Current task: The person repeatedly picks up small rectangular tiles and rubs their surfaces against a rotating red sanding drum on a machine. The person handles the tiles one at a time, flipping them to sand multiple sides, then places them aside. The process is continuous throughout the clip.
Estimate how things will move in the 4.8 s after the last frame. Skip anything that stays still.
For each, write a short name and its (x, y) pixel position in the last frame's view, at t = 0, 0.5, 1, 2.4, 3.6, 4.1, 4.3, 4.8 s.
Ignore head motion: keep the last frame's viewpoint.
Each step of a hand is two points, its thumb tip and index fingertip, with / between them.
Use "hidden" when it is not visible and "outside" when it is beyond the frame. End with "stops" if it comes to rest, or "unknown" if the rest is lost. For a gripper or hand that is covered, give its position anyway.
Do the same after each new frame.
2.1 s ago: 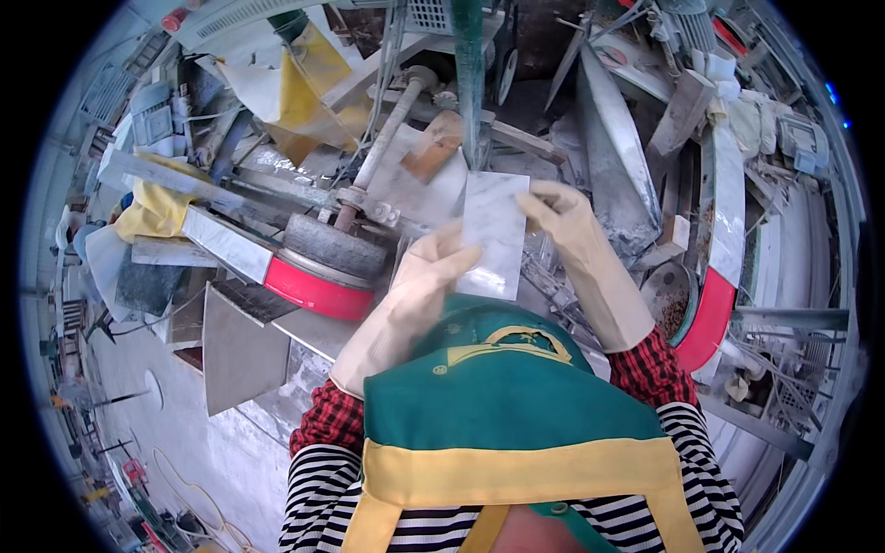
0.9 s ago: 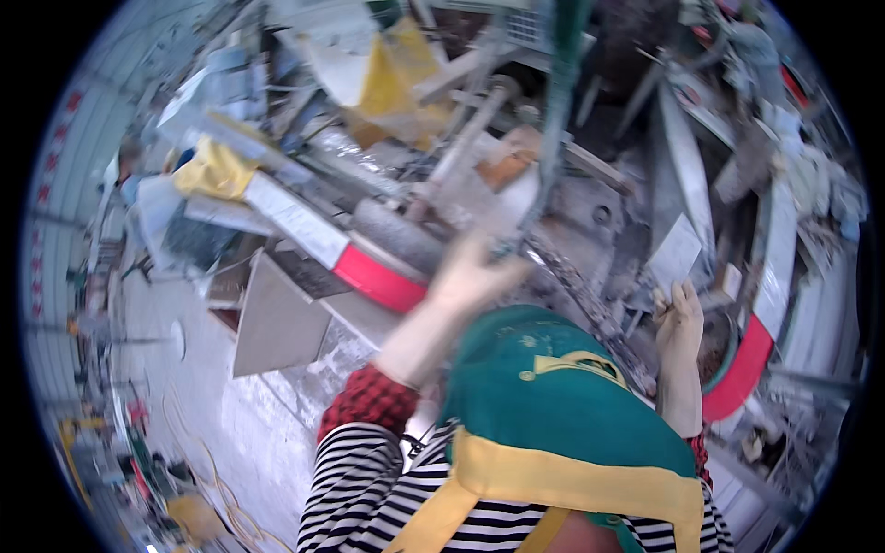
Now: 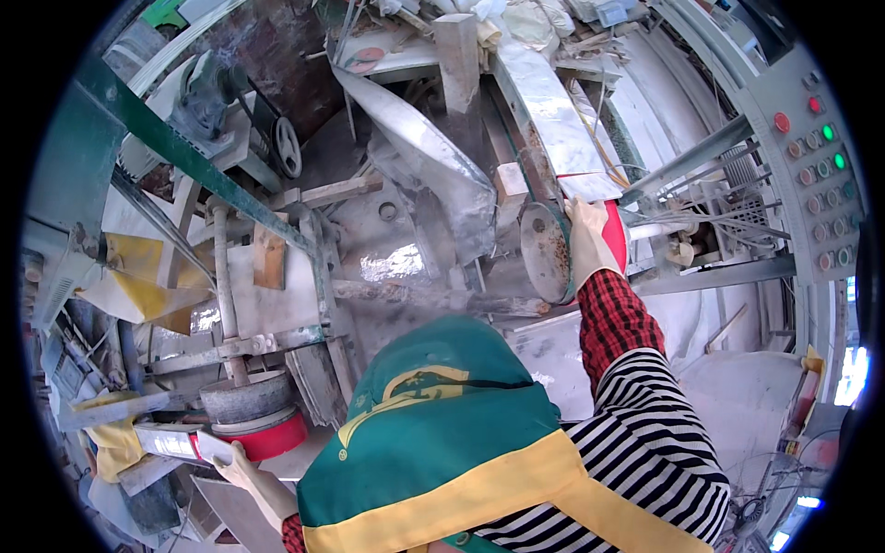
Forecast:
white marble tile: (214, 448) (321, 282) (392, 288) (590, 204) stops
white marble tile: hidden hidden hidden hidden (184, 442) (211, 443) (232, 442) (321, 319)
left hand: (230, 440)/(209, 452) (340, 328)/(329, 289) (392, 315)/(370, 270) (223, 427)/(219, 436) (204, 427)/(193, 438) (221, 430)/(206, 440) (248, 436)/(218, 435) (311, 316)/(295, 293)
right hand: (576, 192)/(580, 199) (520, 199)/(520, 186) (419, 297)/(408, 257) (582, 217)/(596, 206) (594, 270)/(603, 260) (517, 277)/(519, 252) (452, 297)/(443, 271) (362, 337)/(342, 288)

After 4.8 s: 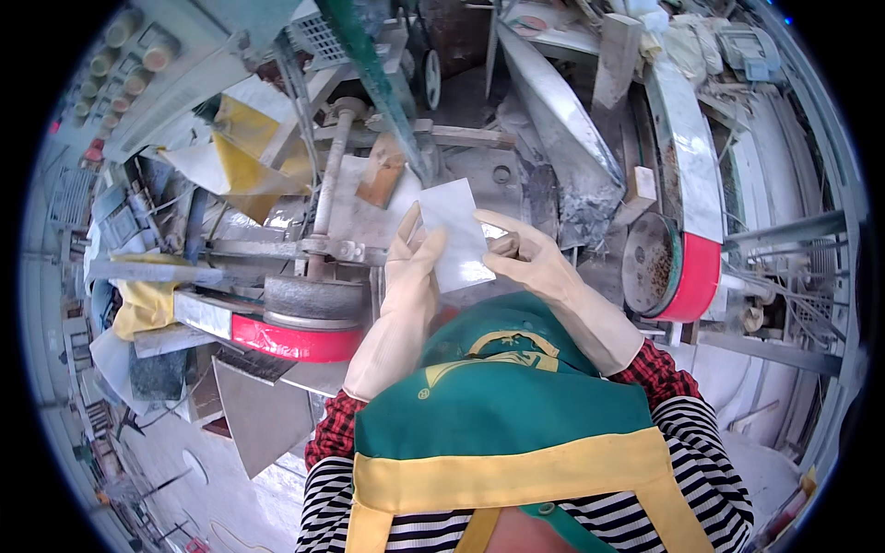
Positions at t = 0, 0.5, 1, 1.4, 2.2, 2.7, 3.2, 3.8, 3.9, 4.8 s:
white marble tile: (456, 235) (516, 247) (521, 235) (567, 236) (699, 244) (703, 240) (704, 239) (704, 239) hidden hidden
white marble tile: hidden hidden hidden hidden hidden hidden (239, 324) (239, 324) (242, 327) (385, 255)
left hand: (442, 231)/(425, 206) (497, 239)/(490, 211) (503, 231)/(486, 189) (552, 228)/(532, 183) (278, 312)/(247, 312) (275, 315)/(253, 329) (265, 313)/(245, 331) (256, 314)/(240, 328) (269, 312)/(247, 325) (395, 258)/(367, 219)
right hand: (487, 267)/(480, 216) (539, 199)/(541, 164) (535, 264)/(525, 232) (576, 269)/(566, 234) (679, 254)/(693, 247) (688, 241)/(698, 242) (696, 264)/(701, 257) (625, 289)/(629, 278) (612, 270)/(617, 259) (425, 248)/(411, 220)

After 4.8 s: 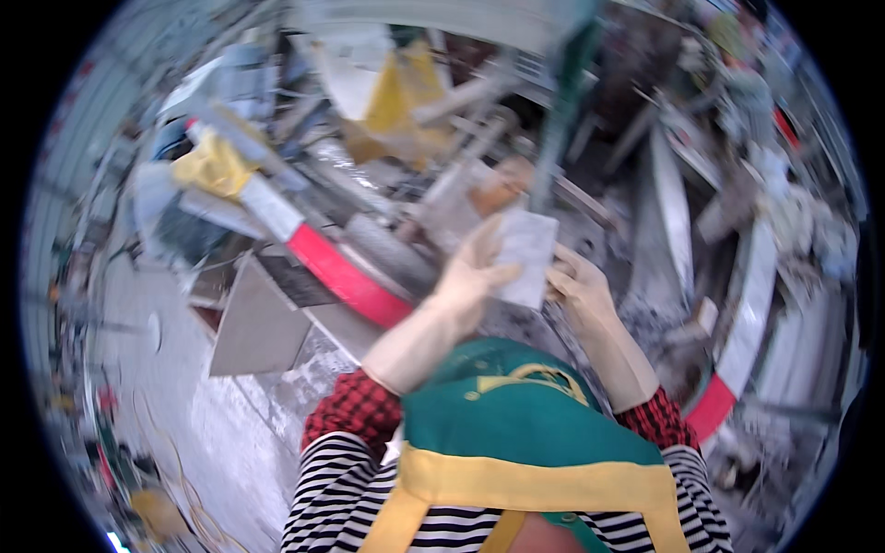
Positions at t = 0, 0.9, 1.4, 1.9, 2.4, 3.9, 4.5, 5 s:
white marble tile: (523, 259) (641, 318) (663, 364) (719, 380) (726, 387) (730, 378) (730, 378) hidden
white marble tile: hidden hidden hidden hidden hidden (303, 231) (316, 261) (582, 306)
left hand: (519, 266)/(506, 221) (621, 314)/(627, 286) (640, 301)/(638, 275) (548, 322)/(559, 289) (416, 255)/(407, 239) (323, 232)/(285, 237) (340, 270)/(310, 252) (568, 317)/(568, 280)
right hand: (545, 272)/(536, 244) (623, 339)/(636, 313) (640, 386)/(636, 350) (700, 386)/(708, 378) (708, 384)/(713, 391) (649, 403)/(653, 398) (601, 411)/(605, 405) (610, 344)/(611, 317)

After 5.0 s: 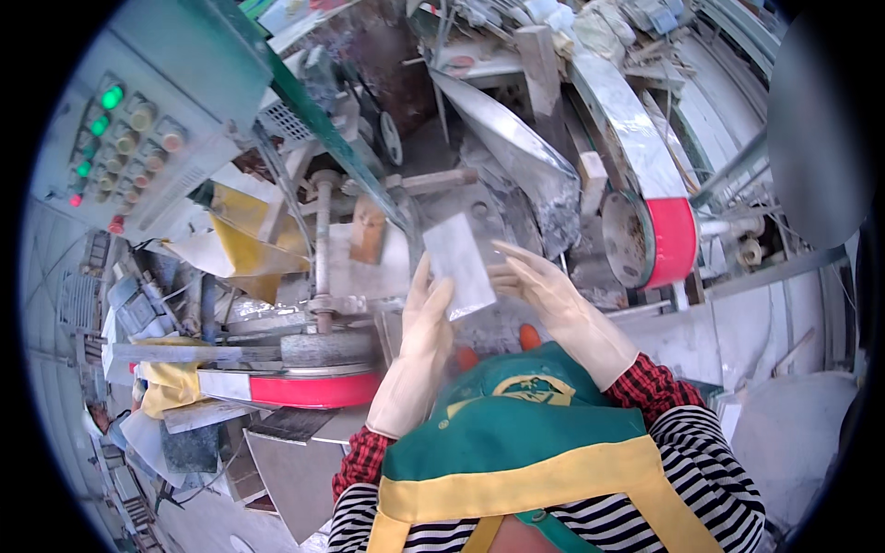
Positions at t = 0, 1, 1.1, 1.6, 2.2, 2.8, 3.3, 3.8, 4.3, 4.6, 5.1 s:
white marble tile: (458, 265) (507, 256) (512, 257) (523, 261) (531, 270) (547, 251) (546, 227) (487, 223) (440, 232) (448, 229) (469, 228)
left hand: (448, 285)/(436, 257) (504, 277)/(488, 238) (510, 282)/(494, 235) (508, 255)/(498, 219) (491, 231)/(500, 228) (534, 259)/(535, 246) (534, 238)/(524, 207) (475, 241)/(462, 210) (431, 254)/(419, 224) (437, 251)/(429, 220) (457, 247)/(450, 213)
right hand: (511, 269)/(499, 249) (532, 276)/(520, 243) (534, 286)/(520, 244) (547, 284)/(530, 247) (555, 284)/(532, 256) (557, 276)/(559, 240) (577, 242)/(558, 233) (518, 236)/(499, 229) (476, 237)/(457, 234) (480, 243)/(460, 231) (494, 247)/(483, 231)

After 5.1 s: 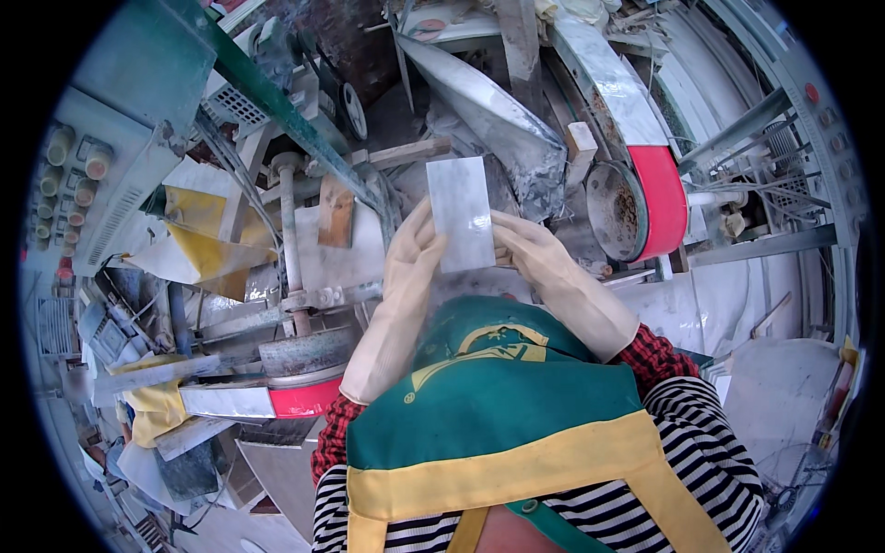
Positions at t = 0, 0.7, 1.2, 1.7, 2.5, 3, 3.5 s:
white marble tile: (460, 214) (494, 209) (469, 229) (477, 258) (484, 268) (565, 227) (652, 151)
white marble tile: hidden (260, 403) (260, 403) (271, 402) (319, 359) (363, 293) (400, 267)
left hand: (450, 238)/(436, 198) (275, 328)/(251, 328) (271, 379)/(254, 412) (294, 383)/(268, 411) (318, 363)/(321, 347) (363, 311)/(358, 294) (392, 284)/(386, 267)
right hand: (491, 237)/(474, 215) (513, 231)/(491, 214) (511, 238)/(493, 224) (520, 252)/(509, 243) (523, 263)/(508, 251) (572, 243)/(566, 225) (638, 163)/(647, 154)

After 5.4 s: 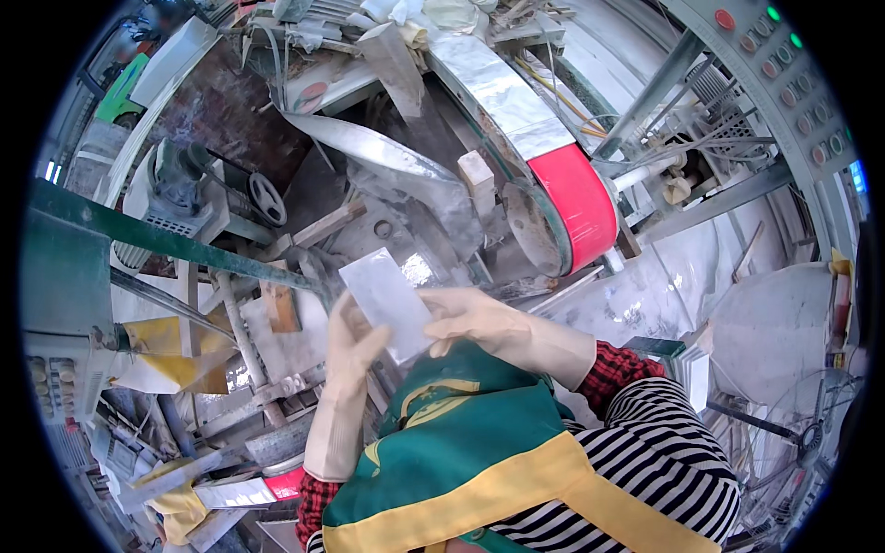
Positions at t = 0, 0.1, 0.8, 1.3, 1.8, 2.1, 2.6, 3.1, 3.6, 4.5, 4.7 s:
white marble tile: (390, 304) (394, 321) (560, 159) (557, 160) (556, 155) (556, 155) (556, 155) (556, 155) hidden hidden hidden
white marble tile: hidden hidden hidden (245, 492) (266, 491) (265, 395) (544, 201) (572, 176) stops
left hand: (382, 321)/(358, 285) (355, 290)/(326, 270) (277, 455)/(256, 460) (285, 487)/(248, 475) (283, 473)/(253, 477) (289, 400)/(254, 389) (435, 344)/(434, 293) (395, 337)/(380, 303) (395, 330)/(385, 302) (386, 333)/(385, 320) (374, 326)/(373, 315)
right hand: (427, 334)/(400, 304) (432, 344)/(403, 317) (546, 172)/(555, 164) (581, 177)/(578, 163) (474, 273)/(476, 255) (396, 310)/(385, 287) (532, 218)/(543, 197) (560, 192)/(576, 177) (566, 191)/(579, 184) (657, 484)/(665, 496) (643, 485)/(651, 499)

